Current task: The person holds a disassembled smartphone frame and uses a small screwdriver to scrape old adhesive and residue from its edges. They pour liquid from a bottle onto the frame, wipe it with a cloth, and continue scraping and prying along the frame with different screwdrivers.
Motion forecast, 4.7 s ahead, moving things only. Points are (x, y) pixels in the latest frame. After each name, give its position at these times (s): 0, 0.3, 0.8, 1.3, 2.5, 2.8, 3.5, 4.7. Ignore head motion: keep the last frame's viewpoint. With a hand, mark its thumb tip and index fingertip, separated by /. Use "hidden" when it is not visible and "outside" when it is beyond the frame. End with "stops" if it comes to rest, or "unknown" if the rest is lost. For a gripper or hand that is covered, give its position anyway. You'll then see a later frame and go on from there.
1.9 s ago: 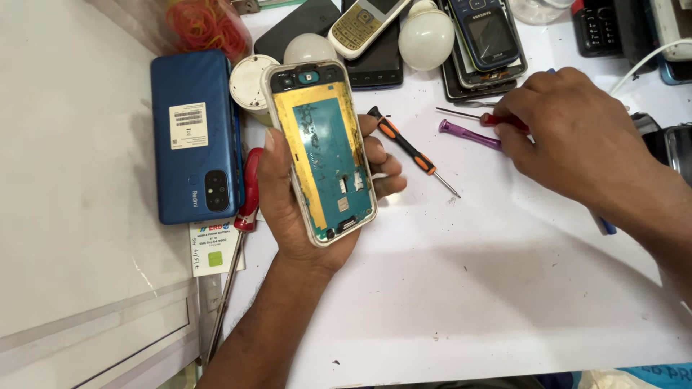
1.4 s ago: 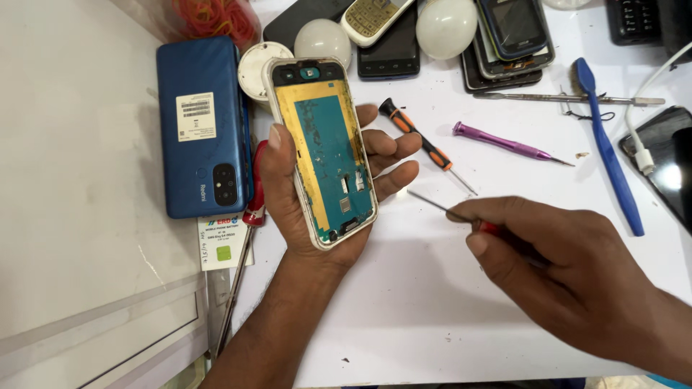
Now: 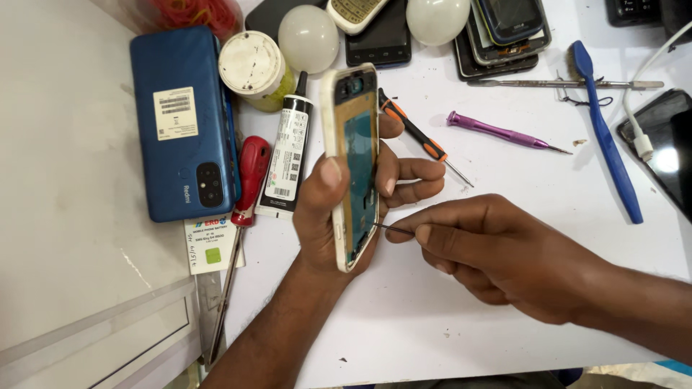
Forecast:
disassembled smartphone frame: (354, 164) (353, 160) (351, 160) (354, 161) (355, 157) (348, 152) (352, 155) (339, 146)
small red screwdriver: (419, 233) (436, 238) (429, 231) (419, 228) (411, 230) (432, 233) (382, 221) (375, 216)
left hand: (327, 162)/(398, 125) (322, 142)/(392, 126) (319, 141)/(394, 124) (329, 147)/(396, 134) (332, 149)/(398, 137) (323, 144)/(392, 132) (322, 143)/(396, 136) (305, 142)/(384, 137)
right hand: (431, 233)/(404, 243) (421, 247)/(390, 225) (440, 246)/(426, 231) (436, 231)/(403, 228) (422, 238)/(393, 227) (427, 241)/(384, 224) (430, 249)/(393, 220) (425, 245)/(379, 220)

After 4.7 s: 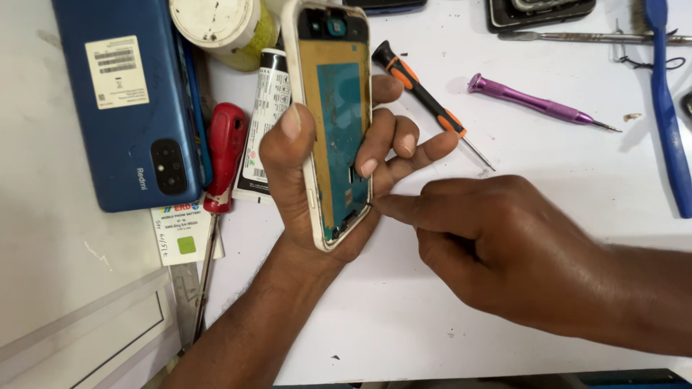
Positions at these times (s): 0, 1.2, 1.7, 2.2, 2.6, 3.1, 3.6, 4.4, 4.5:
disassembled smartphone frame: (330, 121) (313, 140) (318, 140) (304, 135) (309, 135) (308, 134) (308, 134) (313, 134) (313, 134)
small red screwdriver: (374, 205) hidden (549, 35) stops
orange and black screwdriver: (429, 103) (429, 103) (429, 103) (444, 100) (600, 154) (535, 243) (529, 243) (507, 241) (497, 229)
left hand: (284, 117)/(388, 108) (220, 116)/(364, 85) (230, 108)/(358, 66) (222, 101)/(387, 82) (227, 100)/(391, 85) (226, 105)/(390, 91) (227, 105)/(390, 90) (242, 120)/(378, 110) (252, 121)/(380, 108)
right hand: (432, 240)/(379, 208) (563, 30)/(565, 12) (553, 45)/(558, 11) (440, 115)/(455, 104) (576, 164)/(570, 157) (509, 262)/(501, 228) (505, 263)/(498, 224) (528, 246)/(485, 226) (508, 233)/(474, 216)

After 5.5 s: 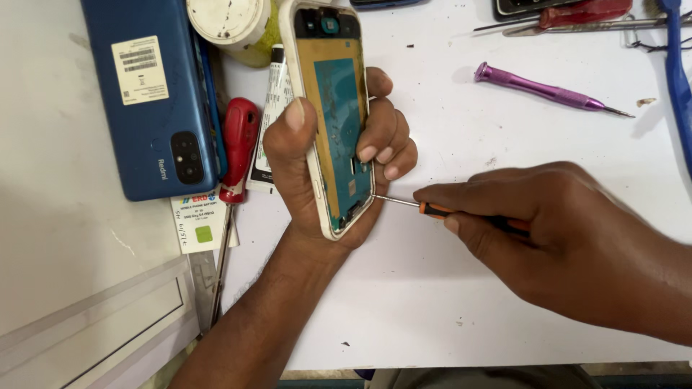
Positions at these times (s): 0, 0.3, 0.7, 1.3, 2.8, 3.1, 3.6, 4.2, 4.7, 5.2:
disassembled smartphone frame: (330, 117) (329, 116) (331, 120) (333, 120) (337, 122) (335, 122) (335, 123) (332, 123) (340, 118) (363, 130)
orange and black screwdriver: (481, 216) (478, 214) (463, 211) (446, 208) (460, 207) (457, 209) (451, 209) (437, 210) (548, 189) (557, 104)
left hand: (288, 107)/(382, 104) (286, 110)/(382, 103) (293, 111)/(389, 103) (293, 110)/(389, 104) (300, 106)/(391, 101) (298, 107)/(390, 101) (298, 105)/(390, 102) (291, 106)/(390, 98) (268, 108)/(405, 72) (291, 105)/(427, 76)
right hand: (458, 229)/(430, 208) (482, 224)/(427, 196) (448, 235)/(465, 217) (452, 232)/(466, 212) (451, 229)/(471, 211) (458, 233)/(466, 212) (458, 231)/(461, 209) (461, 233)/(452, 211) (521, 197)/(527, 167) (555, 112)/(559, 51)

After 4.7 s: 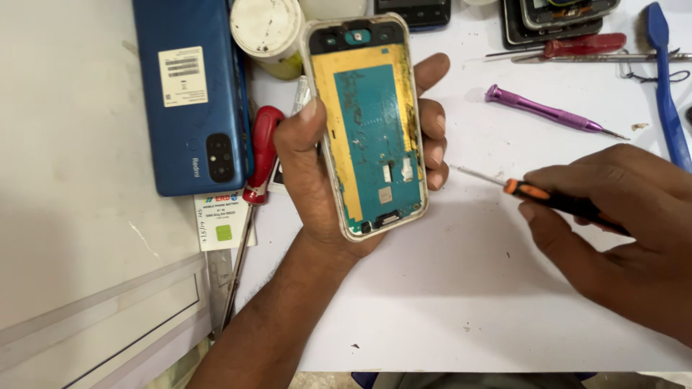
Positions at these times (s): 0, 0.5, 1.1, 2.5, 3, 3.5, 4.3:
disassembled smartphone frame: (367, 125) (387, 137) (419, 156) (407, 121) (380, 103) (369, 104) (376, 109)
orange and black screwdriver: (554, 199) (560, 120) (495, 74) (519, 78) stops
left hand: (305, 113)/(425, 88) (327, 111)/(445, 92) (362, 125)/(467, 126) (453, 164)/(406, 57) (323, 93)/(411, 63) (324, 87)/(405, 56) (313, 82)/(424, 58)
right hand: (528, 207)/(534, 179) (561, 128)/(565, 75) (518, 84)/(502, 65) (499, 167)/(476, 185) (565, 124)/(557, 105) (618, 56)/(602, 41) (557, 24)/(570, 21)

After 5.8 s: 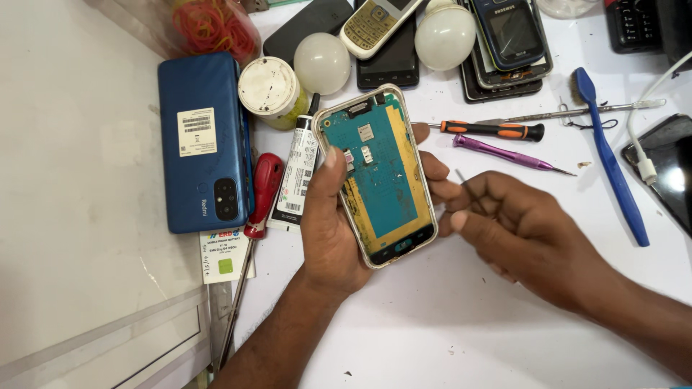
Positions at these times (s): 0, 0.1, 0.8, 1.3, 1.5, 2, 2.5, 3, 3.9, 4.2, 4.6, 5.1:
disassembled smartphone frame: (376, 175) (382, 175) (441, 178) (423, 152) (401, 125) (409, 125) (411, 132) (378, 121) (341, 119) (340, 118) (351, 121) (365, 123)
small red screwdriver: (476, 201) (477, 211) (495, 149) (510, 101) (496, 105) stops
clear spray bottle: (567, 6) (567, 6) (567, 6) (567, 6) (567, 6) outside outside outside (499, 255) (516, 257) outside outside
left hand: (329, 150)/(419, 137) (342, 150)/(412, 122) (405, 198)/(457, 166) (360, 149)/(451, 137) (339, 119)/(444, 91) (343, 102)/(450, 76) (356, 116)/(450, 93) (307, 113)/(415, 75) (256, 114)/(393, 64) (253, 114)/(391, 65) (275, 110)/(390, 67) (298, 109)/(400, 75)
right hand: (460, 222)/(457, 212) (452, 225)/(453, 223) (493, 84)/(475, 72) (497, 113)/(498, 67) outside outside outside (644, 257)/outside (481, 282)/(457, 177) (489, 274)/(474, 159) outside unknown

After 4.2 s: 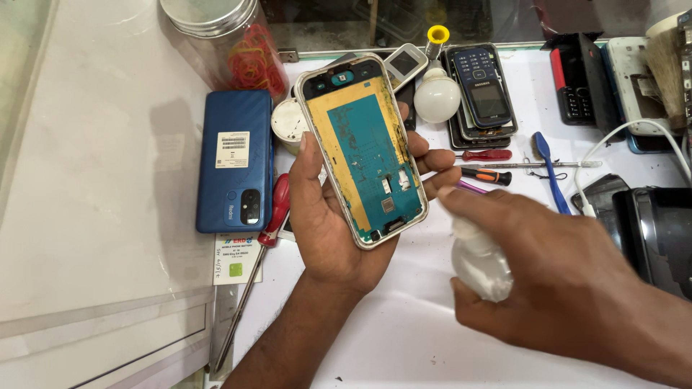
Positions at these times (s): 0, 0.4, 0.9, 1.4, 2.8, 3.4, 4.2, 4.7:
disassembled smartphone frame: (361, 150) (366, 153) (374, 157) (383, 158) (368, 174) stops
purple screwdriver: (478, 190) (478, 190) (478, 190) (478, 190) (478, 190) (528, 173) (466, 224) (455, 233)
clear spray bottle: (482, 263) (610, 94) (579, 82) (550, 70) (550, 70) (550, 70) hidden hidden
left hand: (298, 141)/(400, 118) (312, 140)/(398, 119) (326, 141)/(403, 125) (341, 135)/(413, 130) (333, 145)/(399, 148) (329, 147)/(399, 149) stops
right hand: (463, 285)/(455, 191) (578, 73)/(604, 48) unknown

